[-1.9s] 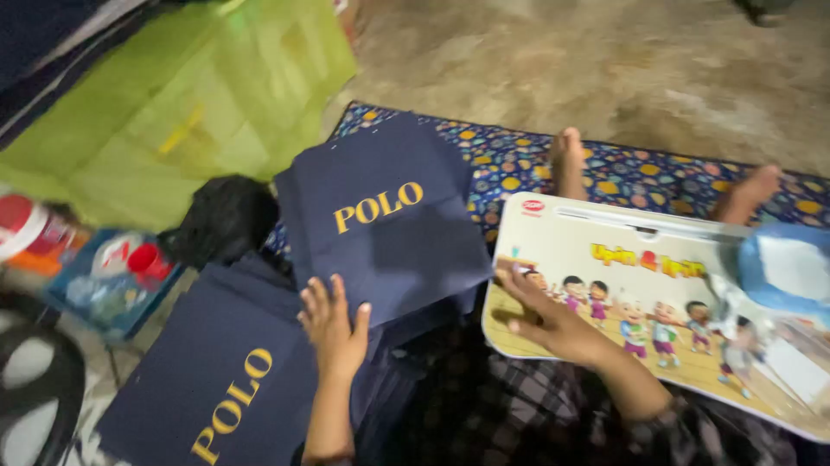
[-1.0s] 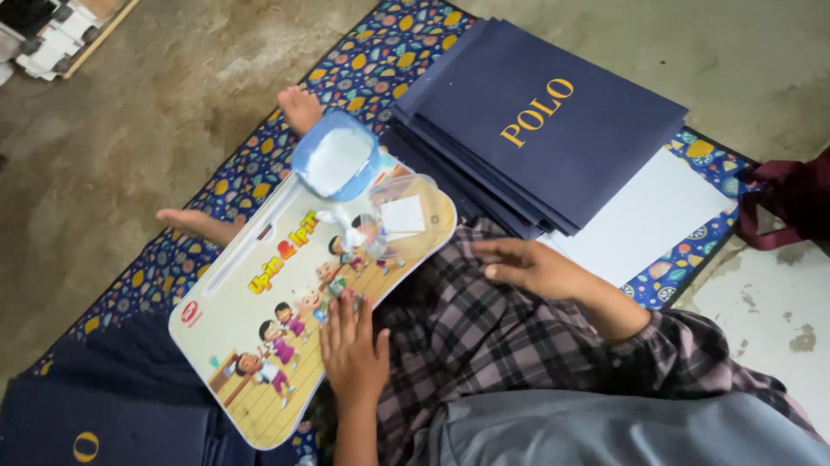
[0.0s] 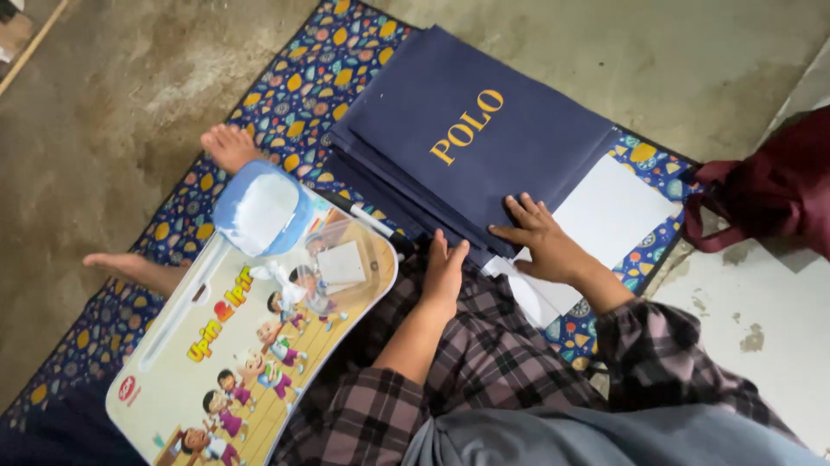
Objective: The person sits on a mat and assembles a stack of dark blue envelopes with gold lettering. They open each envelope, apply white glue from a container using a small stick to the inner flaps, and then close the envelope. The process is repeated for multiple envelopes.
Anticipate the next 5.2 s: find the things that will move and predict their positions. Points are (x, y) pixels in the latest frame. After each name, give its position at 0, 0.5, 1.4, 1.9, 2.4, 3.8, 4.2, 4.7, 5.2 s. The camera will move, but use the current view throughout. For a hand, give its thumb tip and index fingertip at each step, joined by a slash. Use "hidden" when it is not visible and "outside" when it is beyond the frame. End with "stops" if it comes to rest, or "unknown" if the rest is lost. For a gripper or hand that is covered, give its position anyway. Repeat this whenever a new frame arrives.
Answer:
navy POLO paper bag: hidden hidden hidden hidden hidden (454, 155) (459, 154) (460, 163) (481, 171)
stack of navy POLO paper bags: (477, 140) (474, 142) (468, 133) (460, 130) (472, 140) (446, 152) (449, 147) (411, 230) (411, 230)
left hand: (462, 240)/(434, 232) (475, 231)/(454, 226) (469, 226)/(456, 218) (473, 223)/(459, 211) (467, 219)/(446, 214) (458, 245)/(420, 239) (454, 249)/(431, 238) (431, 252)/(418, 243) (464, 255)/(443, 228)
right hand: (518, 267)/(491, 228) (534, 181)/(539, 188) (519, 181)/(529, 182) (518, 174)/(532, 168) (519, 174)/(536, 173) (516, 254)/(493, 211) (485, 284)/(465, 227) (502, 266)/(483, 231) (541, 232)/(557, 195)

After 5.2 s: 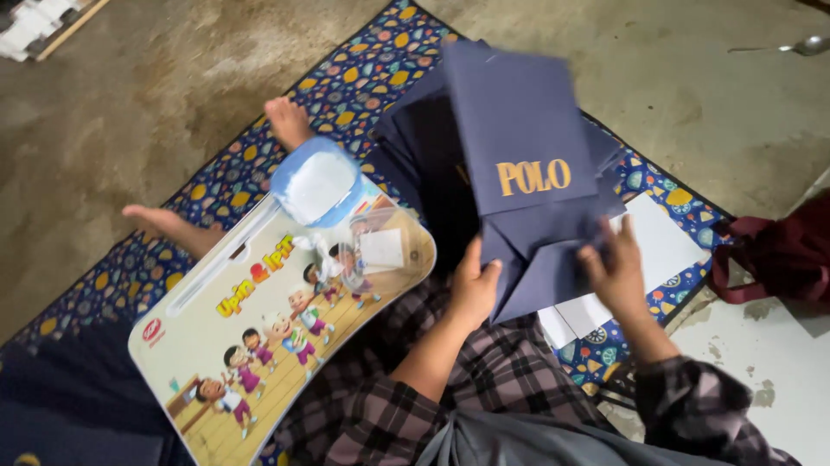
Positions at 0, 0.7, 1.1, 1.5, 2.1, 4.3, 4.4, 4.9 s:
navy POLO paper bag: (532, 181) (360, 233) (209, 386) (231, 360) (226, 373) (216, 357) (217, 364) (213, 365)
left hand: (501, 260)/(484, 230) (309, 435)/(277, 402) outside (258, 430)/(206, 421) (248, 441)/(239, 429) (268, 438)/(244, 429) (266, 444)/(262, 439) (290, 415)/(237, 407)
right hand: (580, 250)/(602, 217) (505, 313)/(523, 266) (343, 350)/(333, 303) (323, 383)/(302, 343) (346, 387)/(329, 367) unknown

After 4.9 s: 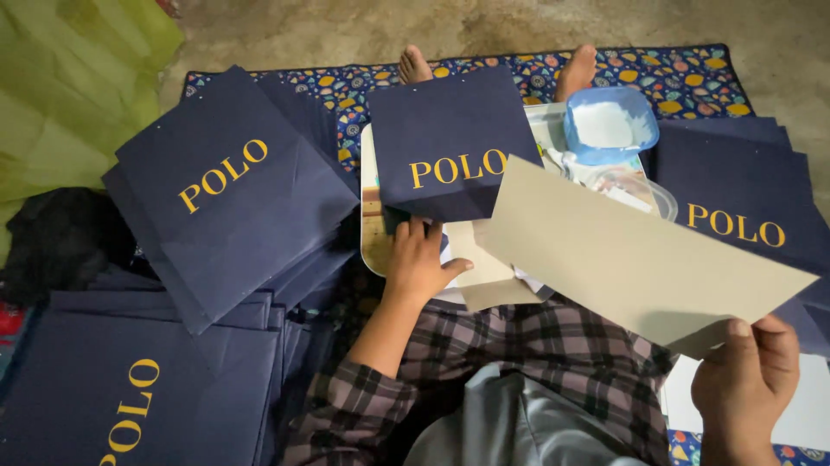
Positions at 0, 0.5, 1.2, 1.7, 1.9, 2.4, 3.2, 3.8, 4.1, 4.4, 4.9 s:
beige cardboard insert: (642, 256) (620, 249) (568, 261) (544, 259) (542, 260) (497, 239) (477, 232) (478, 232) (479, 230) (485, 228) (490, 227)
left hand: (470, 264)/(439, 227) (463, 245)/(437, 182) (446, 229)/(433, 171) (414, 221)/(433, 209) (424, 224)/(415, 195) (389, 226)/(384, 191) (393, 232)/(386, 195) (406, 234)/(392, 196) (421, 241)/(408, 200) (433, 242)/(418, 201) (437, 244)/(420, 201)
right hand: (739, 328)/(755, 319) (675, 313)/(708, 289) (647, 308)/(661, 268) (618, 286)/(618, 247) (614, 282)/(615, 246) (570, 252)/(566, 216) (535, 232)/(524, 202) (530, 232)/(522, 203) (525, 227)/(519, 201) (556, 219)/(524, 216) (508, 248)/(506, 224)

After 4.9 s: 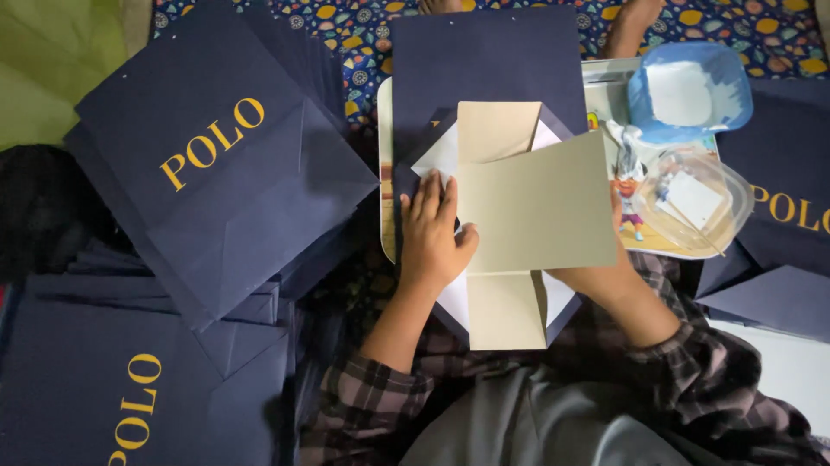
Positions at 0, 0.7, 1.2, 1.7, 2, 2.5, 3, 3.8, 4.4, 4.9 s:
beige cardboard insert: (532, 211) (532, 219) (533, 207) (531, 222) (517, 213) (511, 216) (509, 212) (492, 211) (503, 211) (503, 213)
left hand: (469, 230)/(452, 180) (467, 230)/(454, 181) (467, 229)/(456, 180) (481, 235)/(467, 185) (482, 239)/(466, 184) (484, 239)/(468, 185) (485, 238)/(468, 184) (469, 219)/(459, 186) (484, 223)/(467, 173) (479, 225)/(466, 172)
right hand: (551, 237)/(550, 208) (530, 266)/(516, 234) (621, 262)/(617, 190) (616, 255)/(597, 194) (530, 246)/(524, 197) (554, 256)/(533, 197) (524, 263)/(507, 204) (503, 211)/(515, 171) (593, 202)/(589, 177) (694, 240)/(703, 231)

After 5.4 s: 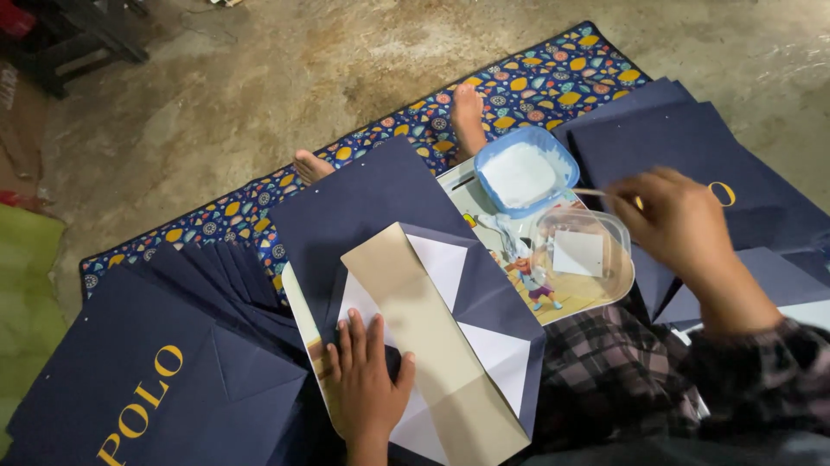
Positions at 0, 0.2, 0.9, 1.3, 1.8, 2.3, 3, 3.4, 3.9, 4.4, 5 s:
navy POLO paper bag: (405, 298) (407, 297) (406, 296) (402, 299) (381, 304) (383, 304) (384, 303) (389, 293) stops
beige cardboard insert: (428, 337) (429, 335) (424, 334) (418, 345) (399, 352) (402, 347) (401, 344) (421, 333) stops
small glue stick: (590, 193) (534, 162) (537, 177) (535, 198) (405, 333) (404, 367) (415, 370) (521, 170) (529, 172) (524, 199) (444, 318)
left hand: (409, 356)/(376, 316) (410, 355)/(377, 315) (381, 362)/(364, 318) (366, 368)/(345, 323) (351, 368)/(315, 323) (361, 359)/(327, 321) (367, 356)/(329, 319) (407, 347)/(375, 313) stops
right hand: (612, 200)/(609, 197) (558, 161)/(557, 162) (561, 177)/(562, 186) (559, 204)/(555, 208) (425, 332)/(417, 323) (420, 360)/(434, 355) (427, 360)/(431, 351) (545, 171)/(545, 170) (551, 170)/(549, 173) (544, 204)/(545, 206) (458, 314)/(458, 306)

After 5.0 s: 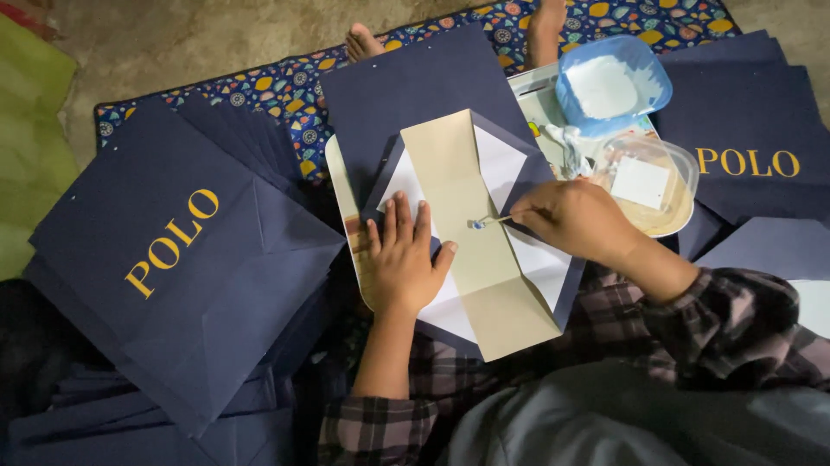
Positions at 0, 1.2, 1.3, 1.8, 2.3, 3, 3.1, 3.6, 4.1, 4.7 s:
small glue stick: (497, 220) (479, 194) (479, 193) (499, 246) (501, 252) (501, 249) (501, 249) (501, 248) (597, 138) (611, 171)
right hand: (516, 216)/(515, 210) (498, 192)/(502, 193) (499, 194)/(503, 193) (519, 249)/(526, 248) (523, 255)/(529, 254) (527, 254)/(528, 251) (527, 256)/(528, 251) (524, 253)/(525, 250) (613, 148)/(611, 144) (639, 169)/(626, 172)

